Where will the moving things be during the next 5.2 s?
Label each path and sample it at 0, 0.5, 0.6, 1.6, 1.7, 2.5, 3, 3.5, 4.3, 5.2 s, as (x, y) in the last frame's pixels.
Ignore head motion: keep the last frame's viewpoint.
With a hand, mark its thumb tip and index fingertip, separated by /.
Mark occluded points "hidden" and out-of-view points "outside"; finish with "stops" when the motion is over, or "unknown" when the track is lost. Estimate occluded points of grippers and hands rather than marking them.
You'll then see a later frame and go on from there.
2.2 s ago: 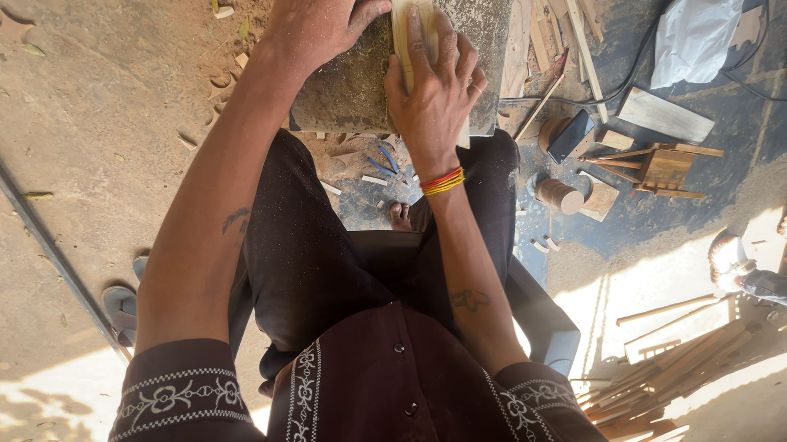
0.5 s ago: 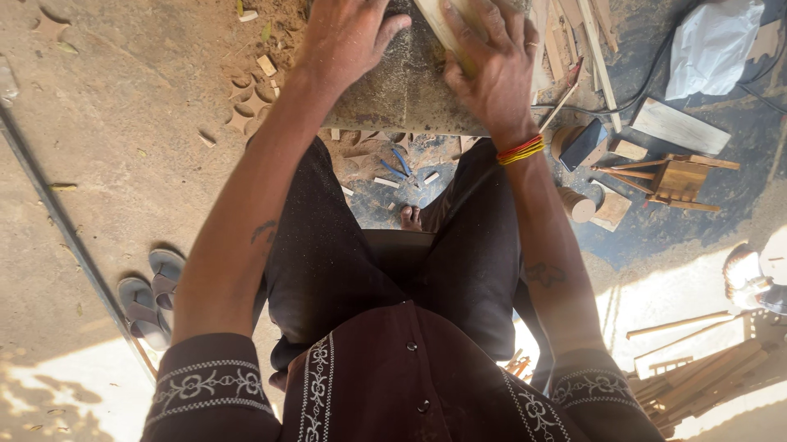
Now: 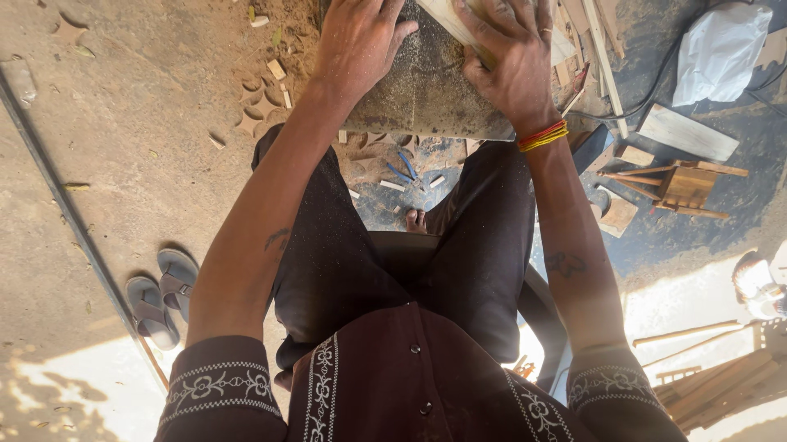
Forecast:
pale wooden board: (489, 22) (492, 9) (493, 14) outside outside outside outside outside outside outside
small narrow pale wood strip: hidden hidden hidden hidden hidden hidden hidden hidden (405, 2) (429, 43)
right hand: (477, 51)/(459, 8) (463, 41)/outside (463, 33)/outside (486, 20)/outside (484, 19)/outside (475, 11)/(476, 0) (475, 4)/outside outside outside (425, 54)/(440, 36)

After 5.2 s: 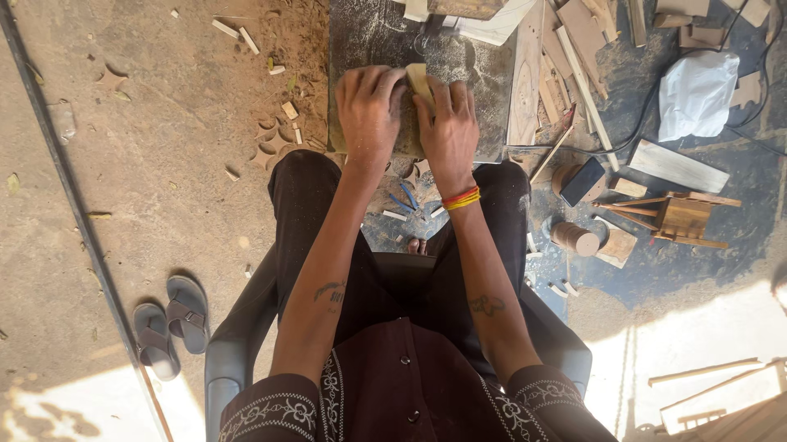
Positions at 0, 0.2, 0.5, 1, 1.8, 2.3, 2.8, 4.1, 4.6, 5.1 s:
small narrow pale wood strip: (421, 85) (420, 74) (429, 68) (430, 64) stops
left hand: (400, 86)/(397, 70) (402, 89)/(408, 65) (410, 89)/(416, 59) (412, 88)/(414, 51) (413, 86)/(413, 46) (414, 87)/(413, 45) (415, 89)/(413, 45) stops
right hand: (417, 94)/(430, 79) (421, 92)/(429, 75) (436, 88)/(437, 65) (437, 86)/(438, 61) (437, 83)/(438, 57) stops

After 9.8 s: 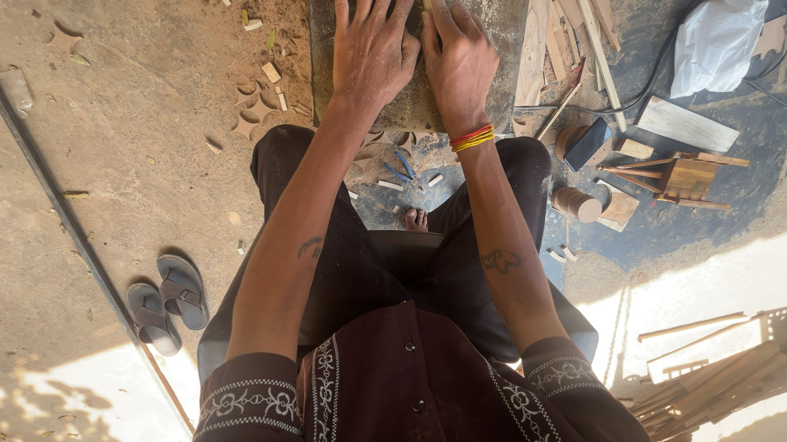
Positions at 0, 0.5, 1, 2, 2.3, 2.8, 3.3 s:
small narrow pale wood strip: (427, 4) outside outside hidden hidden hidden hidden
left hand: (404, 32)/outside (402, 27)/outside (399, 24)/outside (403, 23)/outside (400, 17)/outside stops
right hand: (428, 15)/outside (426, 10)/outside (423, 6)/outside (427, 8)/outside outside outside (422, 4)/outside

